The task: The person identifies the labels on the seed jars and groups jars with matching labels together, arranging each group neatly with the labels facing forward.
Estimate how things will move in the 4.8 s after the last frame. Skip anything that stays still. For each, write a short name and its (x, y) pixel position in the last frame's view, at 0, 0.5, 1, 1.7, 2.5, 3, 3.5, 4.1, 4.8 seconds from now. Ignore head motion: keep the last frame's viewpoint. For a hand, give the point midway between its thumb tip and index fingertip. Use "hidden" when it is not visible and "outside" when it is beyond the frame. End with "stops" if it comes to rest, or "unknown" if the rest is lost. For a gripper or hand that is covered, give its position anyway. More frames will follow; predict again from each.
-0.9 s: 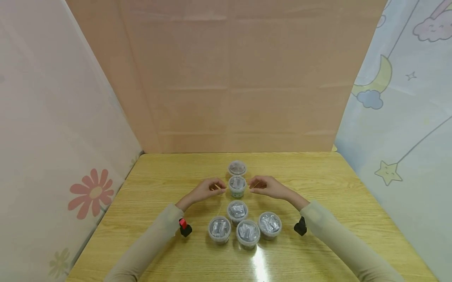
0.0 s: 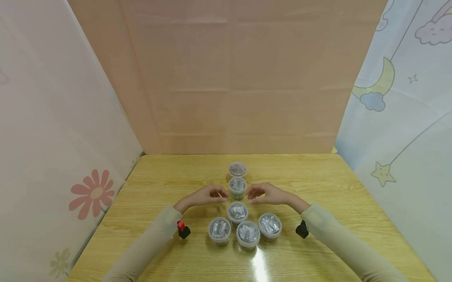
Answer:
clear seed jar with purple label: (238, 213) (238, 213) (238, 213) (238, 213) (238, 209) (239, 205) (240, 201) (241, 194) (238, 190)
left hand: (230, 201) (232, 206) (234, 210) (235, 214) (236, 208) (235, 201) (236, 198) (239, 197) (239, 192)
right hand: (252, 202) (250, 208) (247, 213) (245, 214) (246, 209) (246, 204) (248, 200) (249, 192) (248, 189)

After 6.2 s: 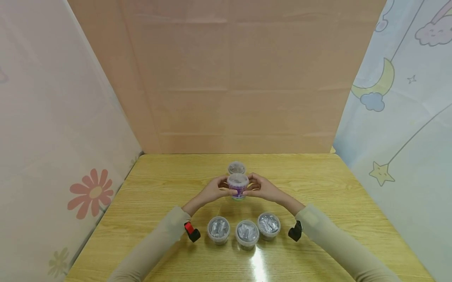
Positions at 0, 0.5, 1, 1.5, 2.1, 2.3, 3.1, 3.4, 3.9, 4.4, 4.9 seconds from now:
clear seed jar with purple label: (238, 186) (237, 185) (239, 184) (238, 184) (238, 184) (238, 184) (238, 189) (237, 193) (239, 198) (238, 202) (238, 206)
left hand: (239, 187) (239, 185) (237, 185) (237, 184) (235, 183) (235, 182) (236, 188) (236, 193) (237, 199) (237, 204) (237, 208)
right hand: (246, 189) (247, 187) (247, 187) (248, 184) (249, 181) (250, 182) (249, 189) (248, 193) (249, 199) (249, 203) (249, 208)

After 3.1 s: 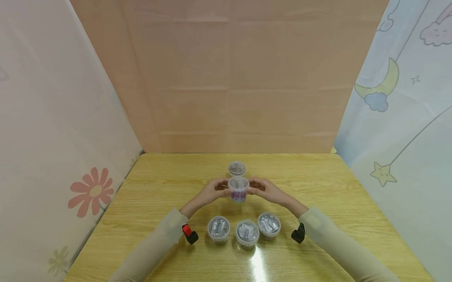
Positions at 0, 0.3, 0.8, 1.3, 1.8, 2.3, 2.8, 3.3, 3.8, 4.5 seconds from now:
clear seed jar with purple label: (239, 189) (238, 193) (239, 198) (239, 202) (239, 206) stops
left hand: (236, 188) (237, 193) (238, 199) (237, 204) (238, 208) (238, 210) (237, 210) (238, 210) (234, 205) (227, 206)
right hand: (250, 189) (249, 193) (250, 199) (249, 203) (249, 208) (249, 210) (249, 209) (248, 209) (250, 204) (251, 198)

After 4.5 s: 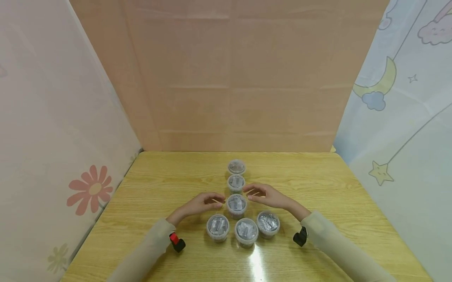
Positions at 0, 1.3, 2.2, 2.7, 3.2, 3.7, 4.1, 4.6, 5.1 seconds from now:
left hand: (226, 204) (222, 217) (220, 225) (220, 227) (219, 228) (219, 229) (219, 229) (218, 227) (217, 224)
right hand: (250, 196) (236, 211) (229, 223) (225, 229) (224, 230) (223, 230) (223, 229) (222, 228) (223, 223)

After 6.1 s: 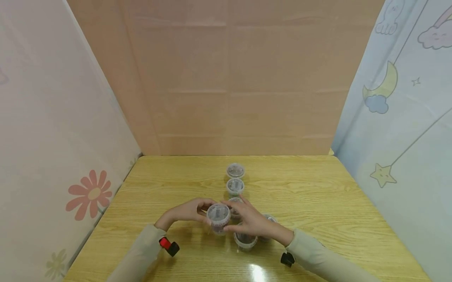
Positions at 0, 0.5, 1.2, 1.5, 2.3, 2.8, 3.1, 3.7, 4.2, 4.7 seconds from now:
clear seed jar with purple label: (219, 218) (221, 214) (227, 207) (228, 205) (232, 203) (237, 199) (238, 197) stops
left hand: (219, 219) (222, 214) (225, 203) (227, 203) (230, 200) (233, 194) (235, 193) stops
right hand: (225, 218) (227, 215) (233, 206) (235, 204) (240, 200) (245, 195) (246, 193) (248, 191) stops

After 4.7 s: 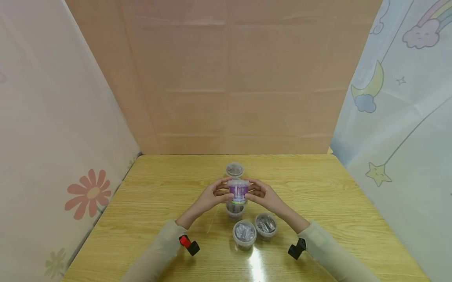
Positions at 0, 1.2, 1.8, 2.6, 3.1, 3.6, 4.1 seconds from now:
clear seed jar with purple label: (239, 192) (232, 190) (225, 190) (219, 194) (217, 195) (215, 198) (214, 200)
left hand: (236, 188) (228, 186) (222, 186) (216, 191) (214, 194) (212, 198) (212, 200)
right hand: (249, 189) (242, 184) (235, 186) (229, 191) (227, 194) (223, 198) (223, 200)

